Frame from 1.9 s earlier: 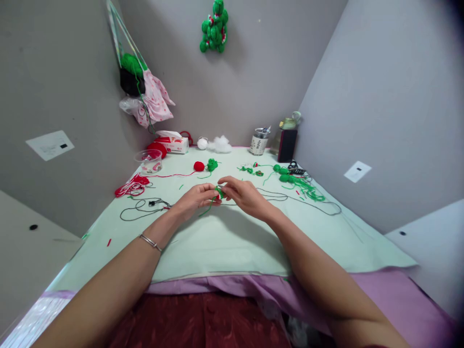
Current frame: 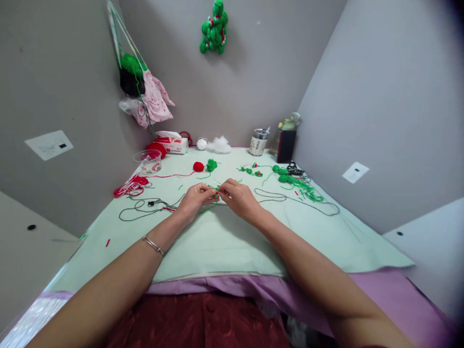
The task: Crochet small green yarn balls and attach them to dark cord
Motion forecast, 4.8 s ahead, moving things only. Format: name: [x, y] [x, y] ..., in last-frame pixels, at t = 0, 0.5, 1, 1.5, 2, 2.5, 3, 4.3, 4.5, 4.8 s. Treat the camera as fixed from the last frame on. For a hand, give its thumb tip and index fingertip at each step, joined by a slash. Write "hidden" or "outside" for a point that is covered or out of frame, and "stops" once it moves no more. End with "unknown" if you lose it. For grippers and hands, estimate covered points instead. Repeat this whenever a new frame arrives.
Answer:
small green crochet piece with red and white trim: [217, 192] [218, 192] [217, 191] [219, 193] [220, 195] [227, 207] [220, 197] stops
needle threaded with green yarn: hidden hidden hidden hidden hidden [230, 178] [269, 151] [225, 189] stops
left hand: [220, 190]/[213, 193] [223, 195]/[214, 195] [221, 191]/[213, 193] [223, 197]/[214, 196] [223, 199]/[218, 198] [225, 211]/[227, 208] [222, 198]/[222, 197] [221, 194]/[223, 194] stops
right hand: [221, 193]/[219, 195] [225, 196]/[225, 197] [223, 192]/[221, 194] [226, 195]/[224, 198] [230, 196]/[228, 201] [234, 175]/[229, 177] [281, 148]/[280, 149] [229, 189]/[225, 192] [226, 190]/[223, 193] [224, 190]/[223, 191]

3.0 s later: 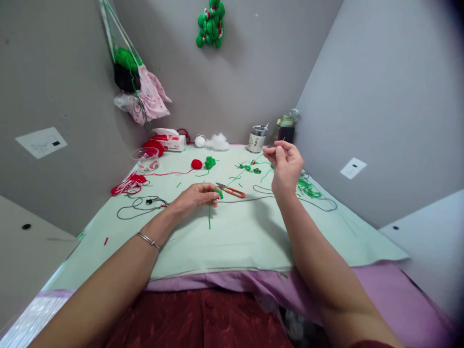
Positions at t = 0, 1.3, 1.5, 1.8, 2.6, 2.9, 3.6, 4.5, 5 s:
needle threaded with green yarn: [267, 148] [224, 187] [222, 187] [221, 186] [243, 163] [253, 158] [223, 185] stops
right hand: [279, 144]/[278, 145] [227, 186]/[223, 189] [225, 187]/[221, 190] [222, 187]/[221, 188] [259, 150]/[259, 157] [259, 151]/[257, 156] [227, 184]/[224, 188] stops

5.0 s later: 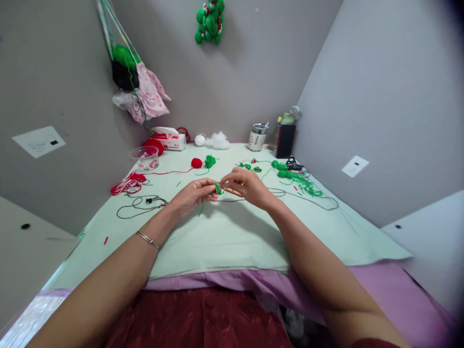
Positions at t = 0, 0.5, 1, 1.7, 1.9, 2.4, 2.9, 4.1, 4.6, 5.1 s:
small green crochet piece with red and white trim: [218, 189] [218, 189] [219, 191] [215, 195] [218, 195] [217, 190] [217, 190] [219, 197] [214, 191] [210, 183]
needle threaded with green yarn: [221, 185] [221, 185] [231, 177] [248, 162] [271, 146] [225, 183] [223, 184] hidden [277, 145] [224, 181]
right hand: [225, 185]/[221, 186] [226, 185]/[221, 187] [222, 186]/[217, 186] [263, 146]/[260, 154] [278, 140]/[275, 146] [229, 183]/[226, 185] [228, 185]/[225, 188] [219, 188]/[217, 192] [277, 138]/[275, 147] [228, 180]/[227, 183]

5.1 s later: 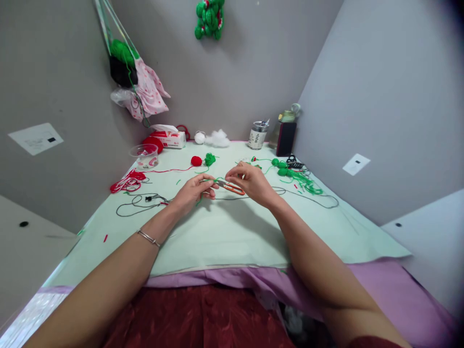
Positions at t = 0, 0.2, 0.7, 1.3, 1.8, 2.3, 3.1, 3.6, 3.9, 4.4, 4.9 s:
small green crochet piece with red and white trim: [210, 181] [210, 182] [211, 183] [212, 181] [212, 180] [212, 182] [217, 187] [216, 190] [215, 187] [220, 194] [222, 201]
needle threaded with green yarn: [223, 179] [221, 181] [221, 183] [219, 182] [218, 181] hidden hidden hidden hidden [212, 180] [260, 148]
left hand: [217, 182]/[215, 181] [217, 183]/[216, 183] [217, 185]/[216, 184] [217, 184]/[217, 180] [215, 182]/[214, 180] [218, 184]/[216, 183] [225, 193]/[222, 194] [221, 192]/[222, 195] [220, 190]/[220, 192] [224, 199]/[222, 201] [227, 205]/[227, 208]
right hand: [227, 178]/[226, 181] [226, 183]/[224, 186] [226, 186]/[224, 189] [220, 184]/[220, 188] [223, 185]/[217, 185] [223, 189]/[220, 186] [220, 184]/[220, 189] [217, 185]/[217, 188] [218, 181]/[219, 187] [213, 177]/[215, 182] [268, 137]/[269, 143]

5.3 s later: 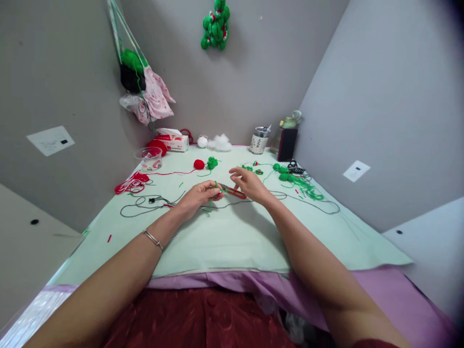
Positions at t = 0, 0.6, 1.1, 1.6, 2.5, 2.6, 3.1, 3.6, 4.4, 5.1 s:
small green crochet piece with red and white trim: [218, 187] [208, 181] [210, 185] [211, 185] [186, 174] hidden hidden hidden [189, 185] [189, 185]
orange thread snips: [235, 192] [232, 173] [223, 185] [224, 185] [227, 178] stops
needle threaded with green yarn: [238, 174] [210, 198] [210, 198] [210, 198] [210, 198] [215, 187] [214, 190] [214, 183] [223, 182] [262, 164]
left hand: [223, 190]/[221, 191] [215, 185]/[213, 178] [217, 188]/[215, 181] [218, 188]/[216, 181] [197, 173]/[195, 169] [197, 174]/[197, 169] [213, 183]/[212, 193] [213, 183]/[214, 186] [217, 187]/[220, 194] [222, 194]/[223, 198]
right hand: [233, 178]/[230, 176] [240, 173]/[234, 178] [222, 187]/[223, 192] [223, 183]/[225, 192] [222, 190]/[219, 192] [221, 190]/[220, 192] [222, 194]/[219, 195] [223, 188]/[219, 186] [230, 170]/[230, 173] [265, 165]/[260, 162]

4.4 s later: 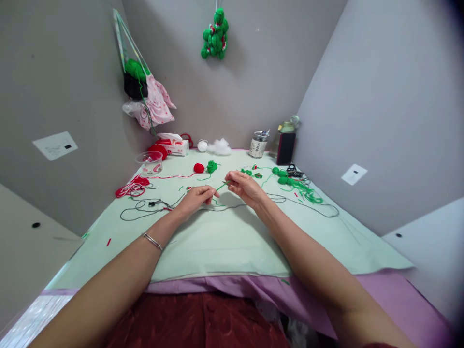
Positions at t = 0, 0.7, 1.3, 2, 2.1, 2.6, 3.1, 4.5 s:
small green crochet piece with yarn tail: [258, 175] [258, 175] [220, 191] [215, 189] [217, 192] [213, 188] [214, 191] [218, 195]
needle threaded with green yarn: [222, 186] [261, 168] hidden hidden hidden hidden [224, 184] [224, 190]
left hand: [217, 191]/[220, 197] [221, 197]/[222, 202] [221, 194]/[218, 190] [214, 183]/[211, 185] [218, 185]/[217, 192] [218, 191]/[214, 187] [218, 192]/[216, 190] [220, 195]/[221, 195]
right hand: [229, 173]/[229, 176] [264, 169]/[259, 166] [219, 184]/[223, 189] [217, 185]/[221, 190] [216, 187]/[218, 191] [219, 188]/[218, 190] [225, 183]/[225, 185] [223, 190]/[224, 192]

